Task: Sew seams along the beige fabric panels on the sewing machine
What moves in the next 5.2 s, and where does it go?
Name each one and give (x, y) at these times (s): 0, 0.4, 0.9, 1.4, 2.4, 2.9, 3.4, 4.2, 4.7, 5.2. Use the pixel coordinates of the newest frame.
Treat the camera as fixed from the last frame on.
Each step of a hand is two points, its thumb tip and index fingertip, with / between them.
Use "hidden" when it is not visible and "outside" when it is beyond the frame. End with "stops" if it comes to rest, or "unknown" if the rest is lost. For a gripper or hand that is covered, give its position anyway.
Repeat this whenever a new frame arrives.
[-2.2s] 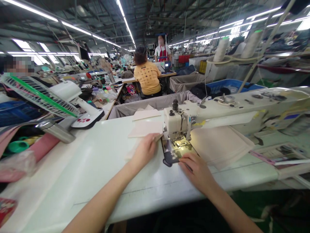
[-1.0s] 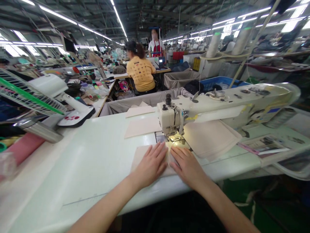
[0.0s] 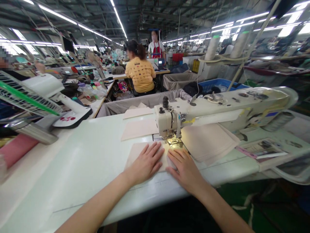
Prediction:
beige fabric panel: (149, 159) (146, 151) (143, 138) (140, 135) (138, 132) stops
beige fabric panel: hidden hidden (211, 141) (209, 140) (180, 175) (162, 178) (157, 166) (158, 165) (150, 160) (150, 159)
left hand: (161, 165)/(166, 153) (162, 173)/(171, 164) (159, 150)/(166, 146) (158, 147)/(165, 142) (165, 191)/(174, 185) (143, 186)/(150, 180) (143, 166)/(143, 166) (145, 164)/(148, 150) (165, 164)/(166, 149) (164, 162)/(167, 148)
right hand: (168, 168)/(166, 156) (174, 170)/(170, 163) (169, 151)/(168, 148) (184, 142)/(185, 141) (164, 202)/(165, 203) (185, 190)/(172, 182) (175, 162)/(173, 159) (176, 162)/(173, 163) (169, 159)/(165, 156) (168, 158)/(164, 155)

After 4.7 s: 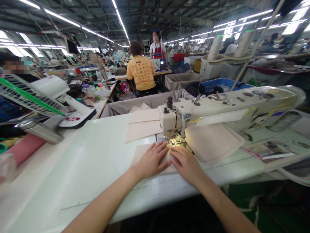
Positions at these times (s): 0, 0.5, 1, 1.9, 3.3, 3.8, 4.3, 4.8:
beige fabric panel: (154, 159) (153, 158) (151, 158) (145, 138) (157, 165) (160, 167) (159, 166) (155, 166)
left hand: (169, 163)/(169, 149) (168, 162)/(170, 148) (167, 176)/(178, 168) (162, 146)/(169, 142) (144, 162)/(153, 154) (151, 167)/(158, 154) (157, 168)/(156, 152) (172, 168)/(173, 153)
right hand: (172, 158)/(168, 155) (172, 157)/(167, 154) (181, 175)/(175, 168) (172, 156)/(170, 151) (183, 152)/(180, 154) (173, 160)/(172, 153) (173, 162)/(169, 159) (174, 163)/(169, 158)

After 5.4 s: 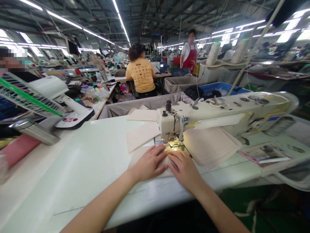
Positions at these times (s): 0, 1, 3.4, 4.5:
beige fabric panel: (151, 162) (147, 146) (139, 130) (139, 130)
beige fabric panel: hidden (213, 145) (163, 178) (160, 168)
left hand: (167, 166)/(170, 154) (162, 160)/(169, 155) (129, 196)/(148, 185) (145, 172)/(143, 178)
right hand: (171, 163)/(167, 157) (171, 160)/(167, 156) (183, 196)/(175, 190) (177, 162)/(176, 158)

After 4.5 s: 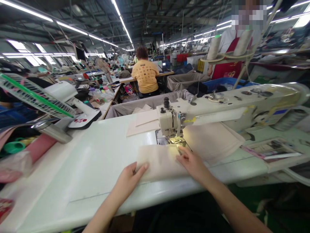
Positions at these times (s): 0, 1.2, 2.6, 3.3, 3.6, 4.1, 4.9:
beige fabric panel: (161, 162) (161, 163) (152, 157) (149, 146) (147, 138) (146, 137) (146, 145)
left hand: (147, 166)/(146, 173) (144, 164)/(141, 165) (166, 162)/(167, 146) (167, 166)/(174, 158) (165, 151)/(171, 146) (163, 146)/(165, 137) (136, 141)/(132, 128)
right hand: (178, 157)/(177, 154) (178, 160)/(175, 163) (172, 156)/(167, 153) (175, 162)/(171, 158) (171, 152)/(170, 149) (173, 156)/(171, 152) (177, 155)/(175, 152)

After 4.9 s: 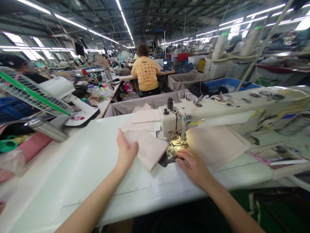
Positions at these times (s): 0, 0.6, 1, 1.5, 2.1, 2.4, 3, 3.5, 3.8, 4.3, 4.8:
beige fabric panel: (146, 147) (160, 165) (160, 165) (155, 165) (152, 160) (151, 159) (147, 142) (146, 136) (145, 137) (143, 131) (144, 131)
beige fabric panel: hidden hidden hidden hidden hidden hidden (217, 143) (218, 142) (217, 141) (211, 143) (175, 185)
left hand: (135, 142)/(131, 129) (153, 172)/(160, 156) (155, 172)/(159, 154) (172, 167)/(174, 154) (170, 164)/(172, 150) (169, 164)/(171, 152) (166, 158)/(172, 154) (164, 147)/(171, 144) (165, 148)/(169, 142) (162, 142)/(163, 136) unknown
right hand: (178, 158)/(176, 155) (175, 165)/(175, 159) (177, 164)/(173, 160) (176, 165)/(172, 161) (174, 161)/(170, 157) (174, 163)/(171, 159) (173, 157)/(171, 157) (190, 145)/(191, 142) (192, 142)/(192, 143) (197, 144)/(197, 149) (191, 224)/(177, 185)

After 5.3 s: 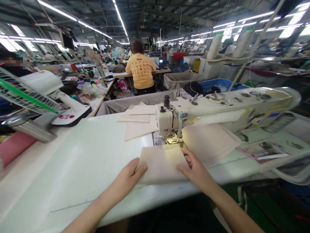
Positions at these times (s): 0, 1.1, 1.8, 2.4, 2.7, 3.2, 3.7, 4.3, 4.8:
beige fabric panel: (162, 164) (162, 165) (159, 164) (150, 159) (150, 158) (147, 157) (144, 141) (141, 140) (141, 140)
left hand: (147, 166)/(147, 169) (141, 163)/(138, 170) (149, 161)/(153, 148) (161, 161)/(165, 148) (160, 160)/(164, 146) (164, 181)/(175, 170) (160, 155)/(168, 150) (160, 148)/(166, 143) (159, 149)/(164, 142)
right hand: (180, 164)/(178, 152) (173, 157)/(170, 158) (173, 160)/(172, 160) (168, 157)/(164, 153) (168, 156)/(164, 152) (176, 174)/(171, 167) (168, 152)/(166, 151) (171, 157)/(169, 153) (171, 156)/(169, 154)

